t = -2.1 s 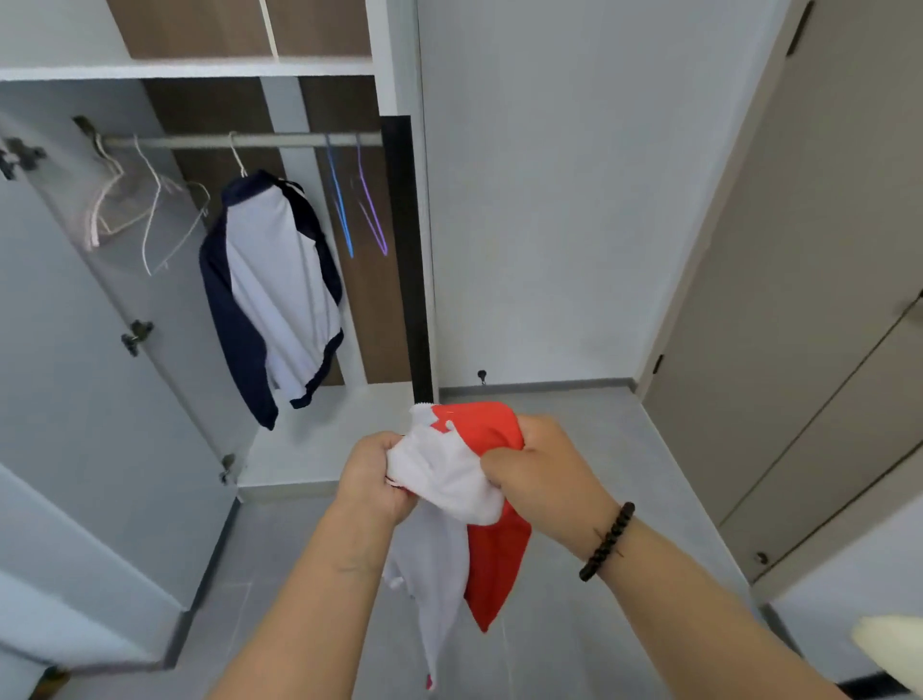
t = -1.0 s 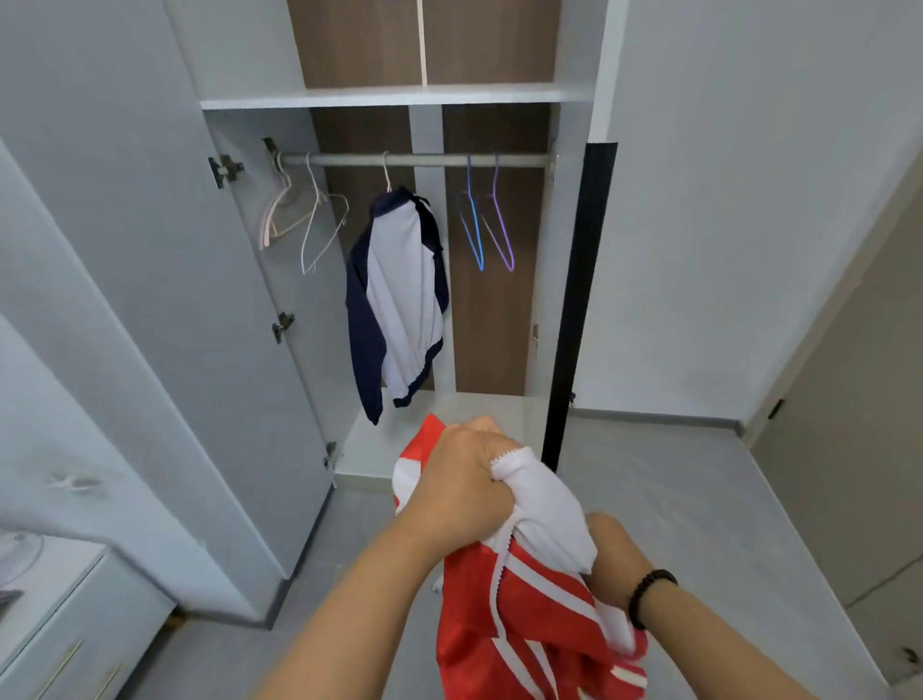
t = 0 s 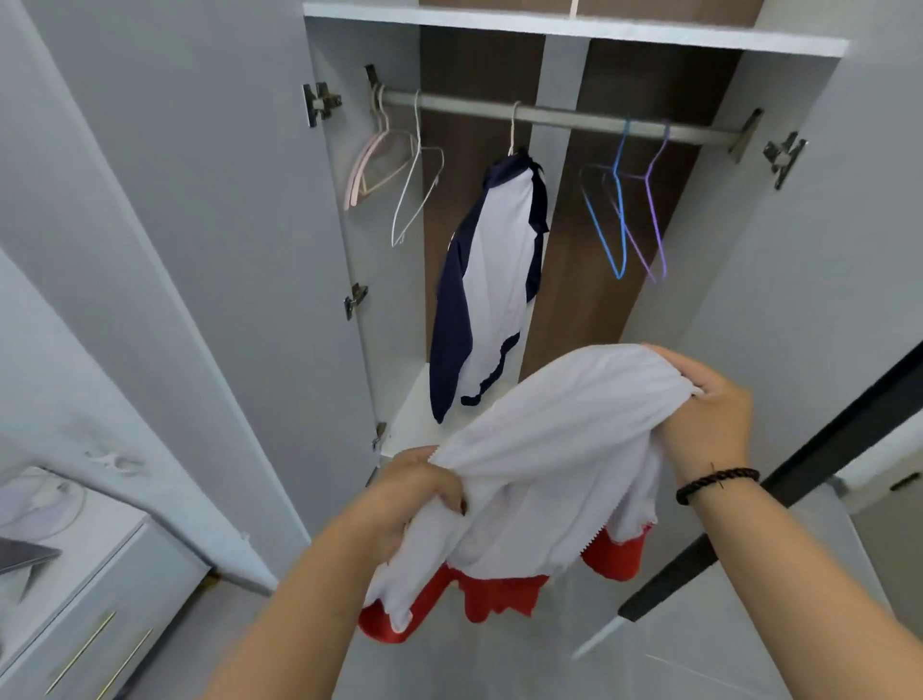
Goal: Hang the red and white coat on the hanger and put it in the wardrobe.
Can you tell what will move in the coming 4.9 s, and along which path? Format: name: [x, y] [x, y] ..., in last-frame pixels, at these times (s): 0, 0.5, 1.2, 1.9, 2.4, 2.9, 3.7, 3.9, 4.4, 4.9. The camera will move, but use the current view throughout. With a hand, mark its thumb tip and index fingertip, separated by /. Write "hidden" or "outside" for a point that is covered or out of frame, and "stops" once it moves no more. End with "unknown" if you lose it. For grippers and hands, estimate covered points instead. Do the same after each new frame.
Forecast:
red and white coat: [534, 476] [525, 407] [547, 323] [550, 305] [548, 272] [587, 267] [581, 310] [575, 259] [561, 237] [616, 272]
left hand: [465, 512]/[477, 484] [423, 418]/[419, 431] [500, 315]/[508, 322] [540, 235]/[554, 236] [499, 243]/[510, 214] [561, 311]/[561, 294] [553, 222]/[561, 229] [597, 163]/[607, 172] [539, 243]/[542, 227] [584, 341]/[609, 312]
right hand: [642, 377]/[644, 344] [600, 313]/[595, 292] [587, 248]/[578, 220] [572, 283]/[598, 273] [592, 224]/[592, 198] [640, 142]/[634, 121] [623, 300]/[650, 275] [575, 239]/[600, 193] [609, 147]/[603, 135] [639, 194]/[621, 175]

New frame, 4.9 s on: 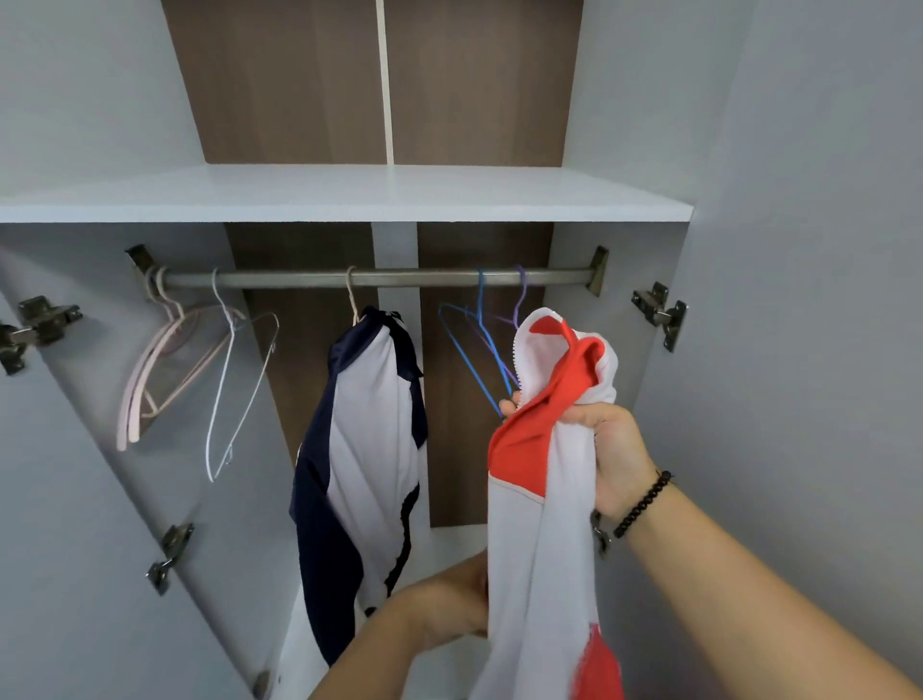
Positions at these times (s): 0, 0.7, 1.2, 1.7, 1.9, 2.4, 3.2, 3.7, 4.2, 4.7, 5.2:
red and white coat: [545, 520] [575, 561] [522, 548] [456, 568] [441, 562] [414, 559] [383, 477] [366, 408] [338, 441] [269, 527] [227, 692]
blue hanger: [477, 346] [477, 346] [477, 346] [477, 346] [477, 346] [477, 346] [477, 346] [482, 364] [463, 361] [447, 464] [410, 664]
left hand: [528, 620]/[545, 552] [524, 573]/[522, 554] [423, 474]/[433, 508] [492, 444]/[483, 479] [443, 429]/[443, 435] [340, 537]/[356, 533] [349, 389]/[363, 391] [378, 365]/[376, 383] [313, 389]/[321, 389] [274, 455]/[286, 439] [284, 601]/[289, 593]
right hand: [545, 418]/[517, 401] [598, 478]/[582, 444] [602, 477]/[601, 451] [468, 522]/[455, 502] [480, 487]/[483, 493] [438, 443]/[419, 436] [456, 446]/[448, 431] [479, 356]/[482, 346] [467, 341]/[462, 346] [476, 457]/[464, 447] [452, 614]/[426, 650]

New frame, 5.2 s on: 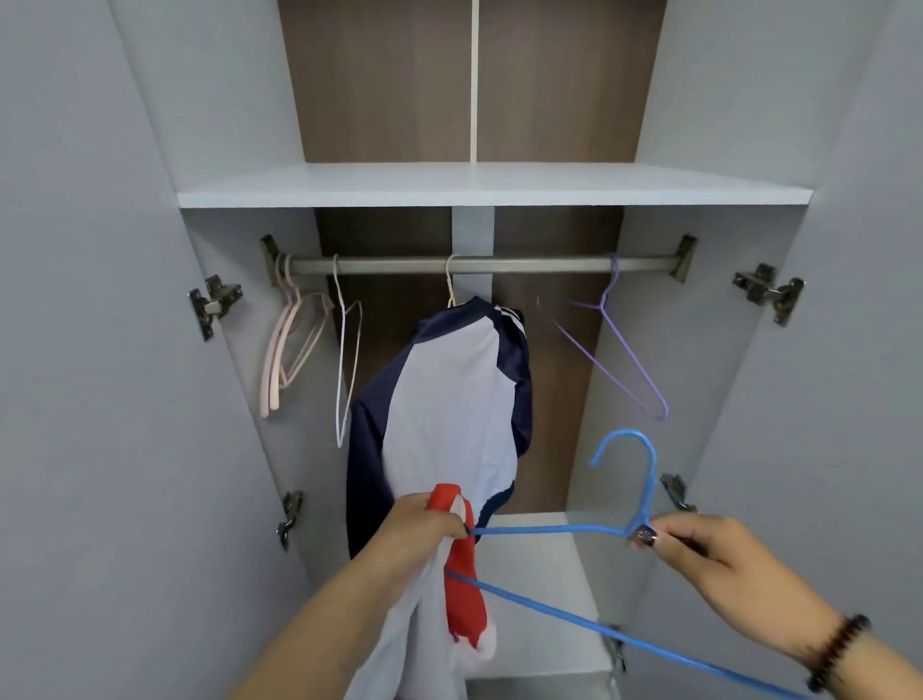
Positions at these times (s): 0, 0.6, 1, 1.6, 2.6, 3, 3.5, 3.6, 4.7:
red and white coat: [430, 606] outside outside hidden hidden outside outside outside [554, 537]
blue hanger: [620, 570] outside outside outside hidden outside outside outside [546, 473]
left hand: [464, 534]/[468, 528] [677, 661]/[648, 655] outside unknown
right hand: [638, 536]/[626, 562] [765, 651]/outside outside outside unknown

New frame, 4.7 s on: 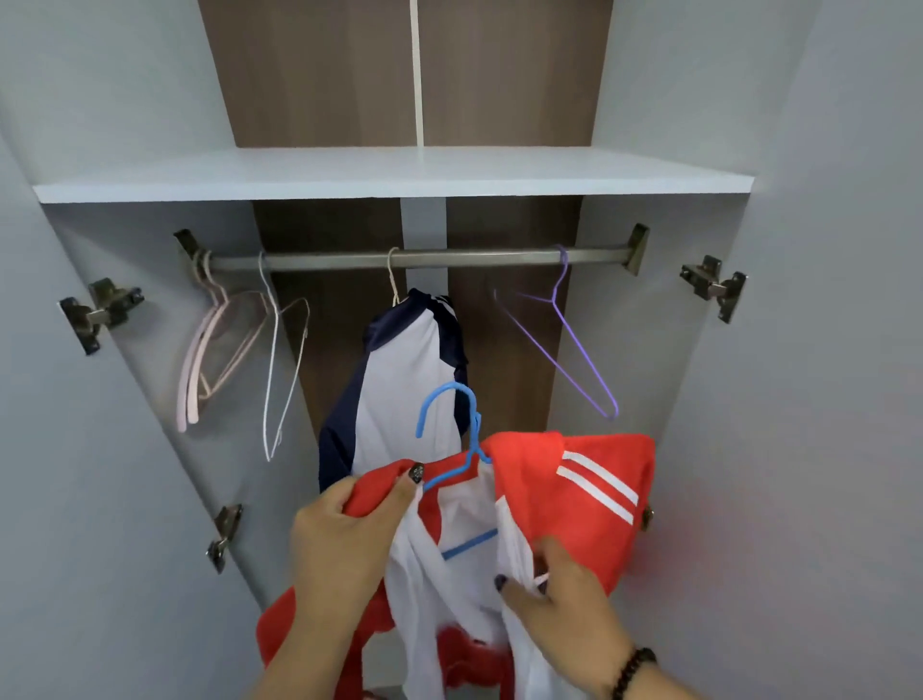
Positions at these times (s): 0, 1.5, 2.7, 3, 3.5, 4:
red and white coat: [469, 563] [528, 374] [500, 387] stops
blue hanger: [464, 491] [536, 317] [494, 319] stops
left hand: [414, 472]/[393, 509] [498, 336]/[497, 312] [483, 385]/[464, 376] [492, 359]/[465, 389] [449, 365]/[451, 375] [445, 374]/[435, 395]
right hand: [498, 576]/[515, 556] [554, 289]/[574, 306] [502, 324]/[517, 333] [518, 352]/[540, 324] [479, 419]/[515, 400] [487, 413]/[488, 418]

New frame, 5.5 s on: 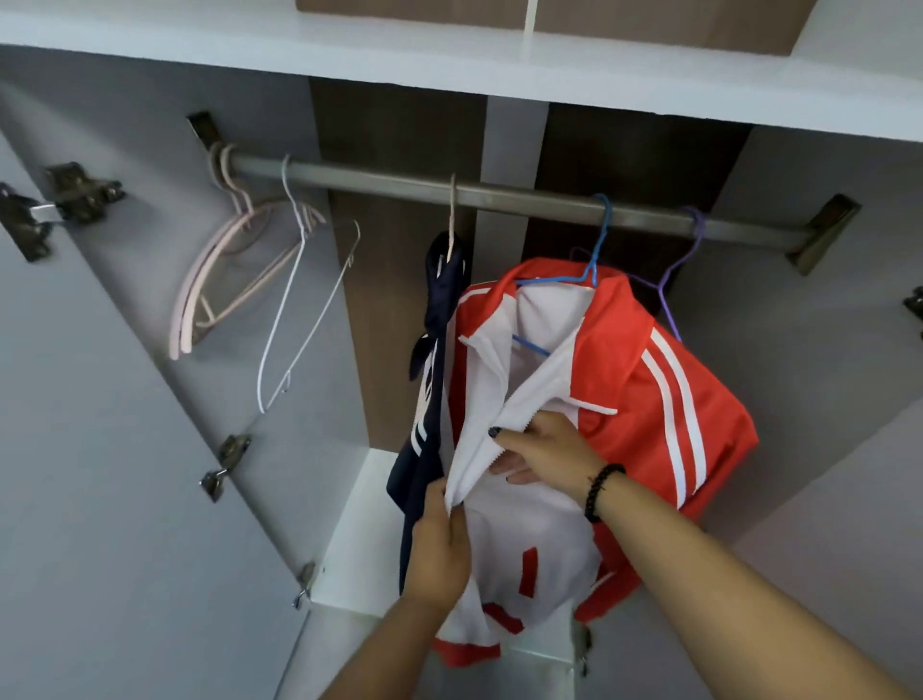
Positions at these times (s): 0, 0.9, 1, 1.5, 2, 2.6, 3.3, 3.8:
red and white coat: [562, 440] [522, 477] [509, 488] [452, 505] [438, 489] [445, 496] [497, 489] [476, 507]
left hand: [458, 501]/[462, 482] [433, 490]/[449, 474] [417, 533]/[427, 516] outside [284, 599]/[299, 586] [390, 604]/[409, 595] [422, 564]/[436, 567] [415, 584]/[427, 572]
right hand: [491, 432]/[487, 441] [437, 602]/[453, 635] [434, 590]/[451, 631] [386, 548]/[385, 580] [373, 523]/[368, 547] [392, 493]/[394, 511] [438, 641]/[397, 650] outside/[365, 676]

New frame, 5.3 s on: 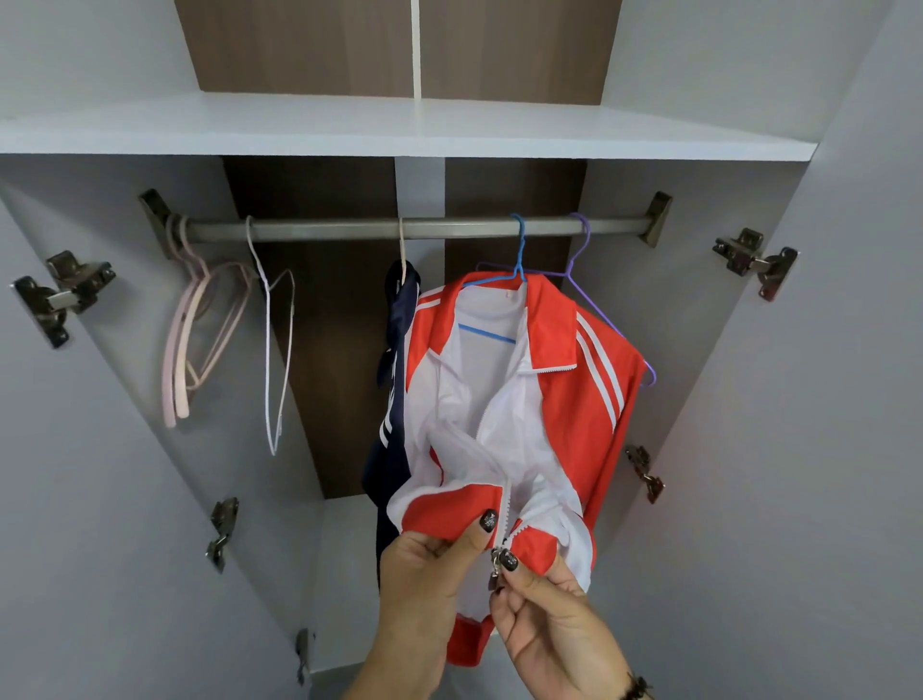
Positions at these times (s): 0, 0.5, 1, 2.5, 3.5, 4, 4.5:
red and white coat: [505, 426] [504, 424] [505, 423] [511, 434] [500, 438] [492, 455] [500, 436]
left hand: [495, 531]/[486, 508] [492, 524]/[479, 508] [497, 541]/[479, 520] [482, 575]/[488, 564] [431, 579]/[429, 576] [387, 613]/[376, 589] [459, 531]/[448, 547]
right hand: [507, 623]/[498, 548] [501, 591]/[502, 540] [500, 556]/[503, 540] [494, 619]/[497, 647] [527, 515]/[528, 539] [463, 527]/[457, 556] [497, 483]/[489, 511]

